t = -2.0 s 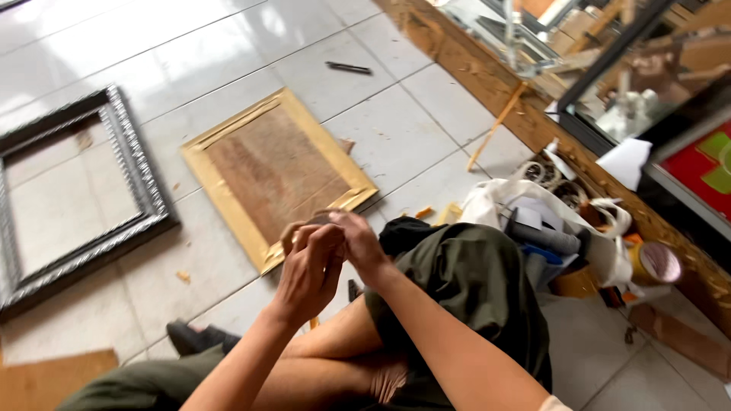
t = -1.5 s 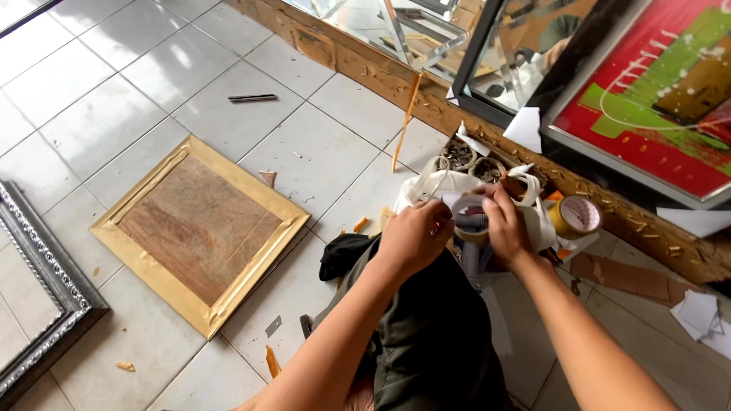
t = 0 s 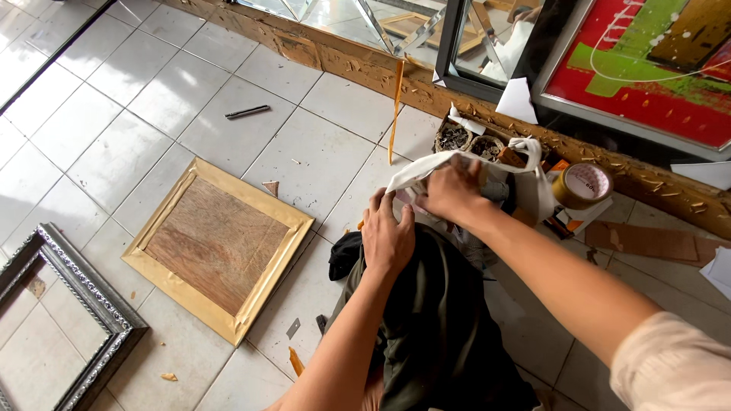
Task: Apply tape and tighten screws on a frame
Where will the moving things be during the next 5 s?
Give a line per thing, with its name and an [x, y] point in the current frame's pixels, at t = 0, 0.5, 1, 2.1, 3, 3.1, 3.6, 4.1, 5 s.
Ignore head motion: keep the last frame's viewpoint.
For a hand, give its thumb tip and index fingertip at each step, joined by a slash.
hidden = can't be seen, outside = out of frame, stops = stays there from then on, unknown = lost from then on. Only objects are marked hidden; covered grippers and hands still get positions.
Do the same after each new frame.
white tote bag: [457, 177] [458, 186] [440, 170] [445, 163] [441, 165] [442, 164] [447, 165] [451, 166] [445, 163]
roll of brown tape: hidden [467, 229] [455, 254] stops
left hand: [409, 208]/[396, 196] [417, 209]/[407, 190] [412, 207]/[401, 179] stops
right hand: [418, 195]/[441, 195] [475, 221]/[485, 211] [425, 185]/[431, 182] [449, 180]/[454, 187] [425, 186]/[427, 181] [430, 184]/[429, 178] [432, 178]/[428, 166] [432, 188]/[441, 182] [424, 180]/[422, 169]

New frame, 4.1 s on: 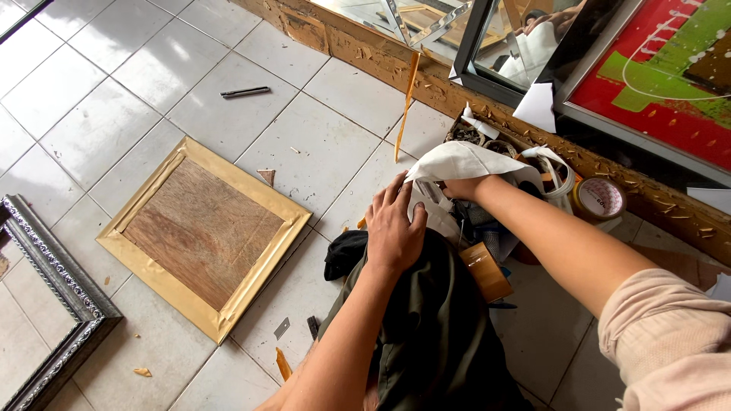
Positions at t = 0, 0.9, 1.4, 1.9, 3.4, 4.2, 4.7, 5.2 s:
right hand: [437, 189]/[445, 184] [428, 180]/[426, 168] [434, 173]/[429, 158] [446, 163]/[436, 155] [451, 156]/[443, 152] [444, 181]/[433, 174] [452, 164]/[439, 159] [452, 172]/[444, 163]

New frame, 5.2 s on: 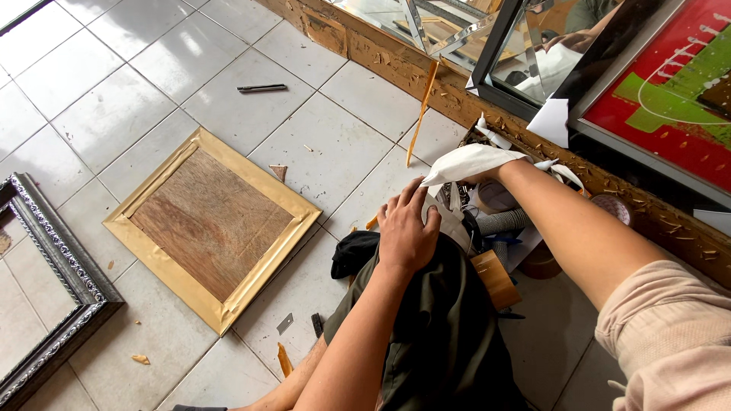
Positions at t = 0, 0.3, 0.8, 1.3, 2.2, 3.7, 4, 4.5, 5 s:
taped wooden picture frame with plywood back: [211, 227] [211, 227] [211, 227] [211, 227] [219, 221] [251, 209] stops
white tote bag: [471, 167] [472, 166] [469, 170] [482, 173] [482, 186] [486, 195] [483, 182] stops
left hand: [434, 211]/[430, 188] [436, 209]/[431, 187] [437, 210]/[431, 187] [437, 214]/[434, 194] [164, 327]/[174, 324] [420, 248]/[419, 252] [466, 239]/[457, 232] [459, 234]/[448, 231] [450, 237]/[440, 231]
right hand: [462, 180]/[454, 171] [464, 173]/[456, 169] [448, 186]/[433, 169] [460, 202]/[488, 218] [309, 200]/[320, 190] [511, 229]/[506, 242] [464, 207]/[469, 205] [451, 197]/[452, 195] [489, 217]/[483, 209]

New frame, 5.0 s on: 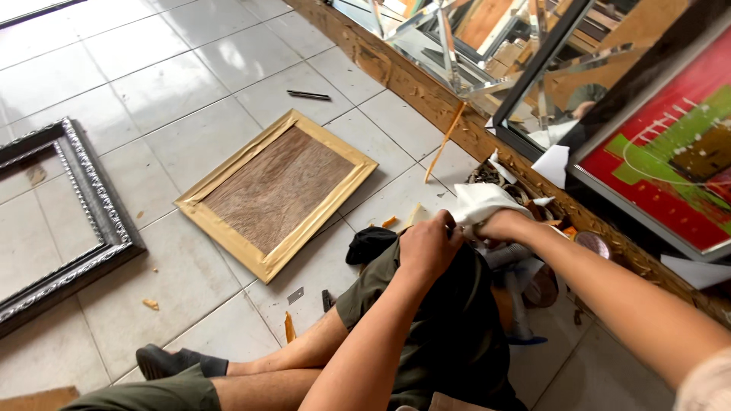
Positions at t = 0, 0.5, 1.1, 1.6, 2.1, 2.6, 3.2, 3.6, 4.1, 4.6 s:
screwdriver with clear and red handle: hidden [507, 236] [549, 275] [315, 264] [322, 220] [303, 233] [301, 237] stops
left hand: [460, 230]/[451, 227] [458, 229]/[450, 228] [456, 225]/[444, 225] [342, 232]/[339, 225] [271, 266]/[262, 241] [280, 286]/[271, 261] stops
right hand: [487, 235]/[483, 228] [521, 246]/[507, 225] [553, 264]/[555, 282] [323, 234]/[326, 237] [303, 213]/[301, 218] [305, 238]/[301, 228] [304, 242]/[301, 228] stops

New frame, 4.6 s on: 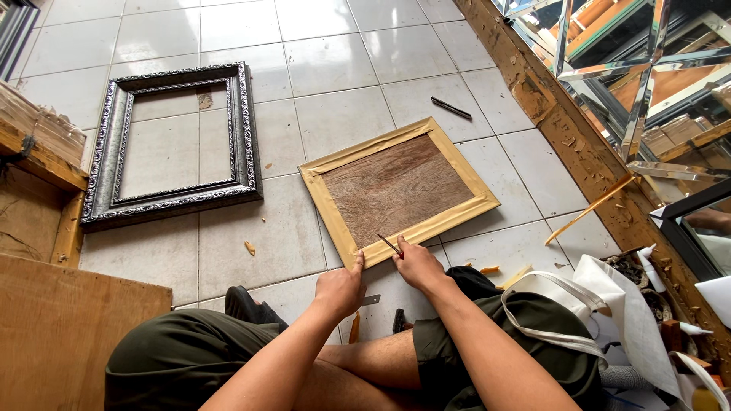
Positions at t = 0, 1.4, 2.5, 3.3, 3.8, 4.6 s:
taped wooden picture frame with plywood back: [399, 192] [396, 193] [386, 188] [374, 193] stops
screwdriver with clear and red handle: [396, 250] [394, 249] [422, 256] [429, 247] [366, 236] [374, 237]
left hand: [364, 287]/[360, 253] [363, 288]/[359, 254] [358, 263]/[342, 250] [332, 260]/[318, 250] [346, 227]/[342, 230] [345, 230]/[340, 228]
right hand: [396, 256]/[399, 238] [395, 257]/[397, 238] [413, 242]/[413, 242] [432, 256]/[427, 239] [352, 240]/[353, 236] [349, 245]/[348, 240]

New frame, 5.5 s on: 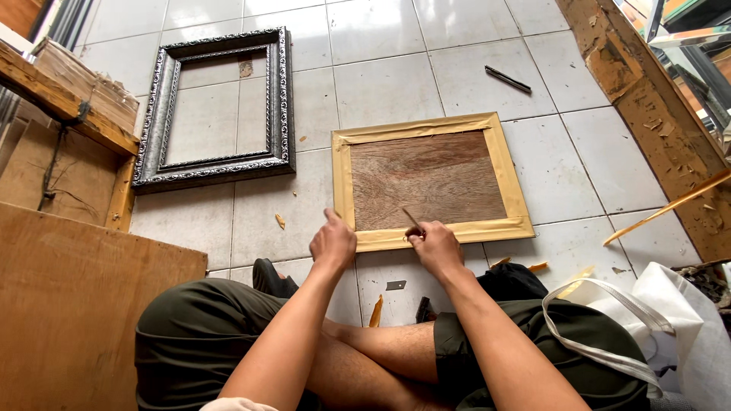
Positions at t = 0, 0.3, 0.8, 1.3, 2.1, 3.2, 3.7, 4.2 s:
screwdriver with clear and red handle: [416, 225] [405, 230] [407, 230] [427, 218] [435, 217] [428, 256] [423, 242] [394, 240]
small metal frame hanger: [409, 236] [399, 238] [398, 239] [397, 236] [394, 234] [396, 261] [403, 260] hidden
left hand: [343, 229]/[334, 219] [375, 232]/[371, 233] [374, 225]/[373, 229] [376, 217]/[380, 221] [377, 209]/[378, 216] [393, 228]/[397, 229] [407, 238]/[407, 231] [382, 222]/[394, 231]
right hand: [412, 239]/[412, 234] [402, 240]/[399, 233] [402, 243]/[397, 236] [409, 220]/[411, 220] [410, 216]/[410, 215] [433, 273]/[435, 249] [433, 257]/[429, 242] [403, 257]/[403, 247]

